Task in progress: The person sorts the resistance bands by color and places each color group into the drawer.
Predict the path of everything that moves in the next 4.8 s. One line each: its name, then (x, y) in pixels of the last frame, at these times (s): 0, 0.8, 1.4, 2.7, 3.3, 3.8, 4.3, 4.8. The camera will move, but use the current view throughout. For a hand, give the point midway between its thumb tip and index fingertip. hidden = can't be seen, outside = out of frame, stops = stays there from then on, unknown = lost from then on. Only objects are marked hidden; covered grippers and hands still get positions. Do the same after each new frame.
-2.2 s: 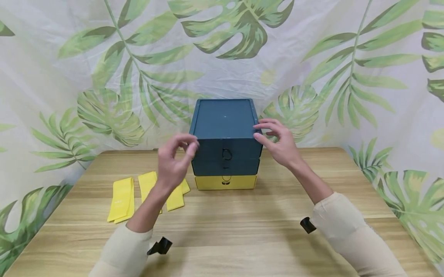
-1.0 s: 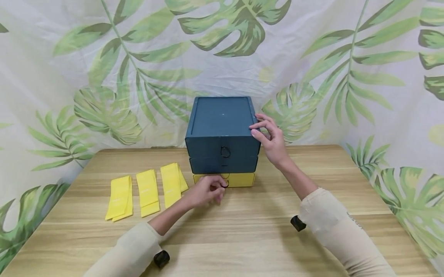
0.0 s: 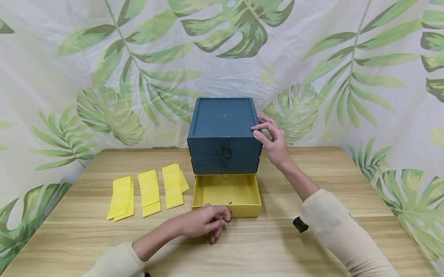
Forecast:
yellow resistance band: (174, 184) (174, 184) (174, 184) (176, 174) (176, 168) (194, 171) (232, 176) (250, 184)
left hand: (220, 223) (184, 200) (169, 167) (169, 155) (163, 153) (177, 158) (219, 163) (243, 174)

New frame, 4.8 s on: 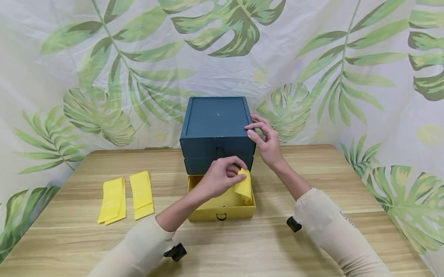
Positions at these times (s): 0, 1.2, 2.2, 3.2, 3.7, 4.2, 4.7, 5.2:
yellow resistance band: (243, 185) (219, 198) stops
yellow resistance band: (142, 195) (142, 195) (142, 195) (143, 196) (144, 196) (150, 190) (159, 182) (166, 174)
left hand: (237, 174) (202, 187) (157, 168) (133, 175) (135, 176) (145, 168) (150, 165) (155, 161)

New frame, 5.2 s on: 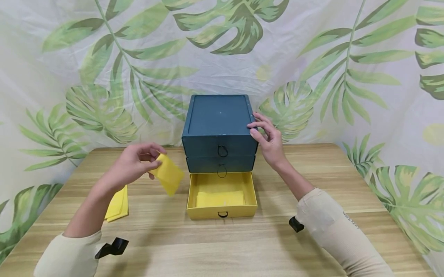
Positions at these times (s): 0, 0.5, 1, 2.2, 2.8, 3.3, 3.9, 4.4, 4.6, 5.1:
yellow resistance band: (169, 174) (176, 171) (197, 174) (241, 180) (245, 186) (230, 195) (226, 194) stops
left hand: (157, 159) (165, 158) (185, 163) (232, 169) (231, 177) (212, 187) (203, 187) (193, 184) (185, 180) (145, 171)

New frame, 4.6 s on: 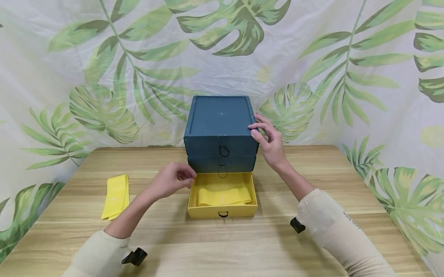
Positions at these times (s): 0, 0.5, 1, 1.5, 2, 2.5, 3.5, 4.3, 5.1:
yellow resistance band: (116, 196) (116, 196) (116, 196) (119, 198) (130, 194) (143, 185) (165, 175) (180, 175) (221, 177)
left hand: (186, 179) (147, 170) (115, 179) (112, 177) (122, 175) (134, 167) (151, 164) (162, 161) (214, 164)

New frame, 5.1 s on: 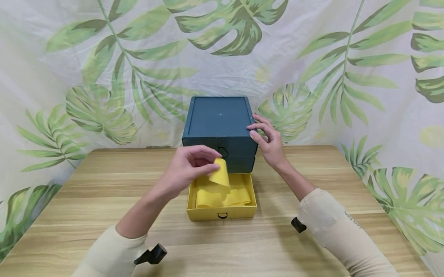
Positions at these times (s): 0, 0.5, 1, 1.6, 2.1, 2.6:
yellow drawer with ring pull: (222, 201) (222, 201) (222, 201) (222, 201) (222, 199) (222, 191)
yellow resistance band: (217, 175) (243, 181) (224, 193) stops
left hand: (212, 163) (236, 170) (207, 186) (200, 190) (217, 218) (216, 204)

